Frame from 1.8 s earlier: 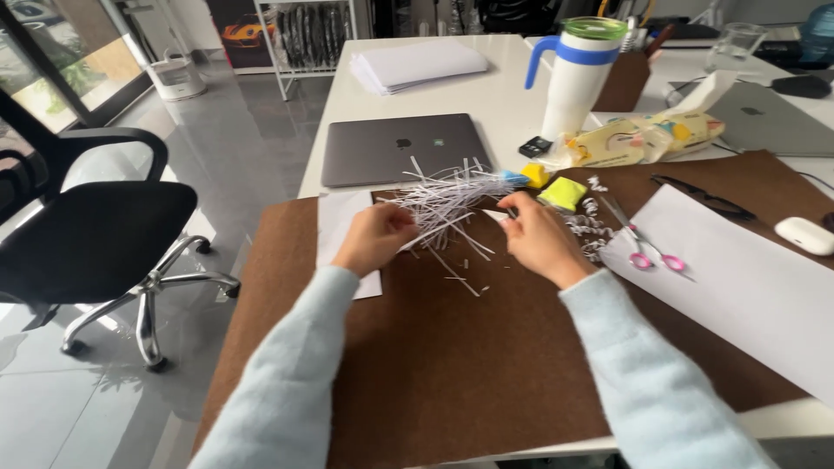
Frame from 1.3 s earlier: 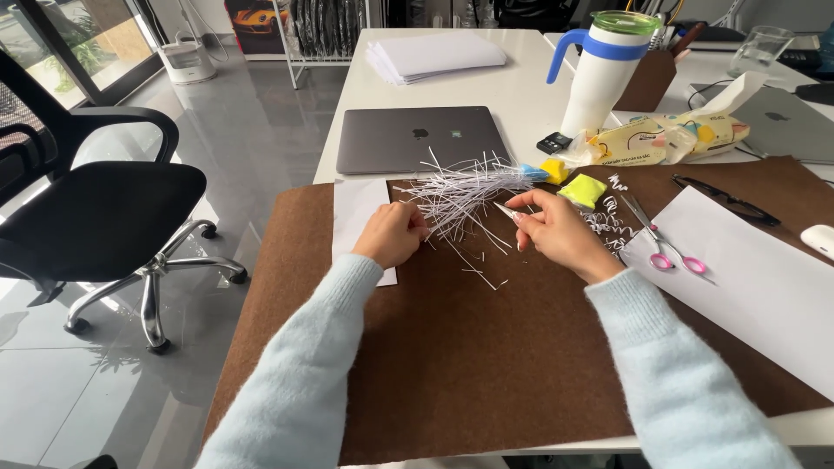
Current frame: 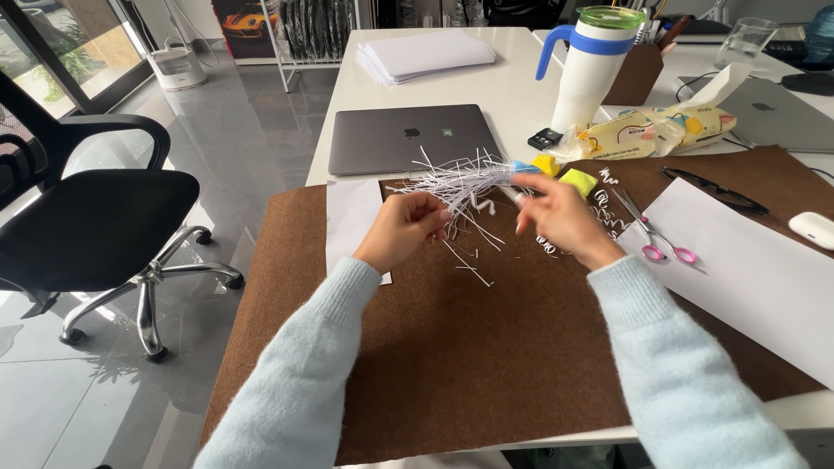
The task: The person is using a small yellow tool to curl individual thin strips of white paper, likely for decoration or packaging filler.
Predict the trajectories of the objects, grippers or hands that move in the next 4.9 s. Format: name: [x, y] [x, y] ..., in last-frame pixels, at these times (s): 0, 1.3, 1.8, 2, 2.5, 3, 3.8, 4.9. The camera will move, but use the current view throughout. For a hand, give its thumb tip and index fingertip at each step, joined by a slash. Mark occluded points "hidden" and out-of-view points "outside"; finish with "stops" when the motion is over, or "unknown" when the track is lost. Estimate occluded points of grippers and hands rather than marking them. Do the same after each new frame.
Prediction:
yellow curling tool with white tips: [528, 206] [480, 226] [564, 172] [508, 207] [485, 228] [562, 166] [496, 233] [516, 276]
thin white paper strip: [480, 207] [462, 225] [449, 218] [469, 218] [465, 220] [464, 207] [464, 221] hidden
right hand: [522, 203]/[511, 177] [474, 226]/[449, 208] [560, 182]/[556, 146] [506, 208]/[482, 173] [481, 220]/[450, 202] [565, 170]/[565, 141] [487, 228]/[469, 217] [512, 277]/[481, 276]

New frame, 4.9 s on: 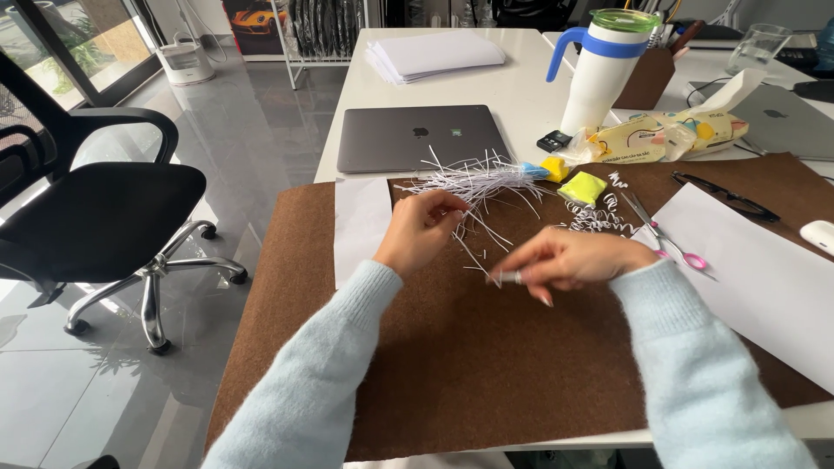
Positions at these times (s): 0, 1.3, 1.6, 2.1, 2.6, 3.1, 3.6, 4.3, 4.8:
yellow curling tool with white tips: [524, 278] [527, 243] [545, 229] [524, 210] [515, 228] [538, 233] [537, 201] [514, 238] [539, 234]
thin white paper strip: [472, 255] [474, 222] [474, 224] [470, 226] [475, 217] [473, 221] [467, 225] [481, 224] [499, 214]
left hand: [458, 219]/[468, 210] [472, 223]/[480, 230] [471, 221]/[477, 228] [470, 221]/[472, 231] [467, 218]/[473, 224] [465, 214]/[473, 220] [464, 219]/[471, 227] [467, 217]/[474, 223] [468, 215]/[477, 223]
right hand: [520, 279]/[489, 277] [509, 231]/[481, 202] [522, 206]/[500, 177] [510, 202]/[500, 175] [505, 222]/[483, 192] [514, 212]/[492, 176] [531, 199]/[524, 170] [501, 232]/[474, 200] [514, 215]/[492, 178]

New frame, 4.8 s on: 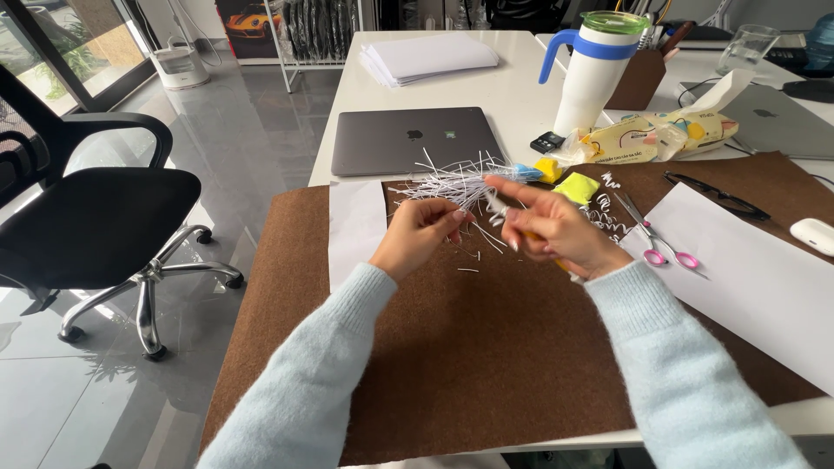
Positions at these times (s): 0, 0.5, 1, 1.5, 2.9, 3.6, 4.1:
yellow curling tool with white tips: [532, 234] [527, 200] [581, 185] [496, 234] [604, 190] [493, 235] [493, 231]
thin white paper strip: [493, 215] [467, 230] [459, 225] [472, 229] [457, 229] [459, 238] [462, 237]
right hand: [507, 216]/[485, 180] [524, 198]/[514, 170] [575, 184]/[583, 153] [490, 230]/[465, 209] [610, 163]/[624, 141] [488, 235]/[462, 207] [489, 230]/[463, 208]

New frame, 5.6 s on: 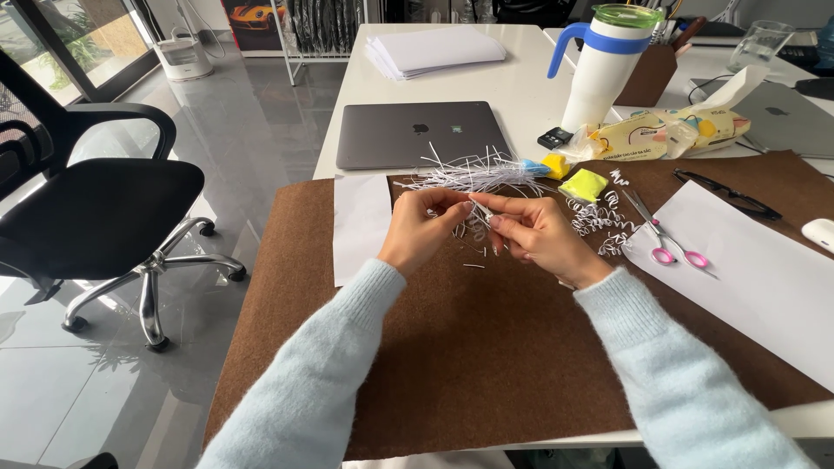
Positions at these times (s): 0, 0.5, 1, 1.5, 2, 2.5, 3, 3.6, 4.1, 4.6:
yellow curling tool with white tips: [503, 231] [496, 226] [526, 217] [544, 233] [578, 188] [672, 142] [490, 202] [517, 189] [524, 188] [503, 233]
thin white paper strip: [470, 225] [471, 229] [460, 224] [480, 215] [461, 219] [444, 215] hidden hidden hidden hidden
thin white paper strip: hidden hidden hidden hidden hidden hidden hidden hidden [458, 215] [452, 192]
left hand: [469, 208]/[472, 202] [464, 214]/[469, 213] [455, 210]/[463, 210] [465, 212]/[472, 209] [459, 209]/[464, 202] [433, 200]/[440, 196] [427, 201]/[432, 193] [457, 219]/[460, 193] [452, 204]/[455, 204] [445, 188]/[454, 197]
right hand: [491, 218]/[472, 194] [490, 224]/[466, 200] [524, 221]/[508, 177] [499, 211]/[501, 187] [551, 193]/[558, 167] [679, 136]/[655, 138] [477, 223]/[478, 187] [491, 208]/[476, 167] [500, 196]/[491, 167] [476, 199]/[459, 182]

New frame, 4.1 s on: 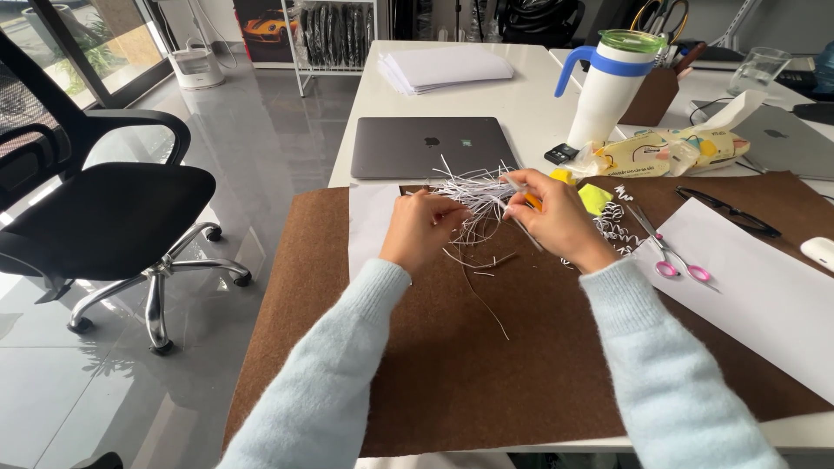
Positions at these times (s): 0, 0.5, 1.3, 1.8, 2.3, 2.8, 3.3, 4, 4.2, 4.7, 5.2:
yellow curling tool with white tips: [533, 201] [513, 243] [528, 244] [554, 232] [511, 254] [535, 205] [521, 233] [517, 238] [524, 212] [541, 221] [518, 244]
thin white paper strip: [469, 224] [465, 202] [474, 213] [479, 227] [469, 211] [468, 219] [473, 214] stops
left hand: [464, 213]/[467, 214] [458, 198]/[466, 207] [463, 203]/[473, 216] [468, 215]/[475, 226] [464, 209]/[471, 219] [460, 210]/[470, 217] [463, 204]/[473, 213] [469, 211]/[479, 220] stops
right hand: [510, 207]/[502, 180] [488, 209]/[471, 193] [493, 192]/[486, 200] [515, 187]/[516, 194] [486, 212]/[467, 198] [537, 191]/[530, 174] [500, 213]/[482, 190] [495, 209]/[475, 190] [514, 194]/[500, 175] [525, 198]/[515, 175] [495, 214]/[472, 193]

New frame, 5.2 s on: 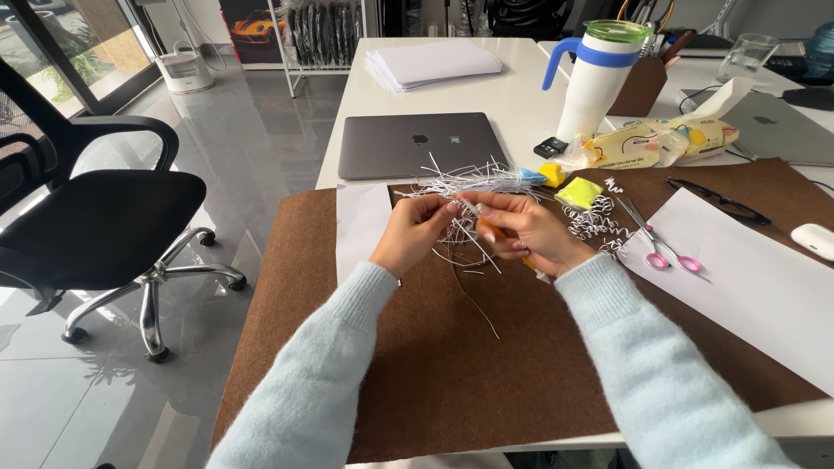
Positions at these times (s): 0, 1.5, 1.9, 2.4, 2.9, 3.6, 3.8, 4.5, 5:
yellow curling tool with white tips: [506, 241] [509, 234] [518, 232] [519, 204] [512, 222] [512, 232] [501, 227] [512, 220] [510, 226]
right hand: [482, 212]/[458, 191] [486, 217]/[463, 199] [493, 209]/[469, 191] [513, 193]/[496, 170] [498, 212]/[475, 187] [488, 211]/[466, 194] [482, 213]/[462, 197] [499, 212]/[475, 192] [490, 210]/[467, 194]

